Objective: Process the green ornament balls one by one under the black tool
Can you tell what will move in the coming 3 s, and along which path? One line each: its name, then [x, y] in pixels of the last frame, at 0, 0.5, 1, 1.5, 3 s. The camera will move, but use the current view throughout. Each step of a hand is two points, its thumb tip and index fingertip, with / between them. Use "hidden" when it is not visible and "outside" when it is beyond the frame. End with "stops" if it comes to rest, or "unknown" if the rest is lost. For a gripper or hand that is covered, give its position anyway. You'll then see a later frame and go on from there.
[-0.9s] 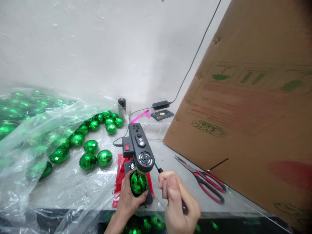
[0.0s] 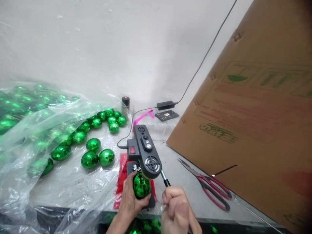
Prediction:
left hand: [145, 192]/[135, 173] [144, 192]/[135, 173] [144, 192]/[135, 172] [144, 190]/[135, 171] [129, 203]/[135, 198]
right hand: [182, 199]/[167, 220] [179, 199]/[166, 219] [181, 200]/[166, 220] [181, 199]/[164, 216] [177, 192]/[169, 216]

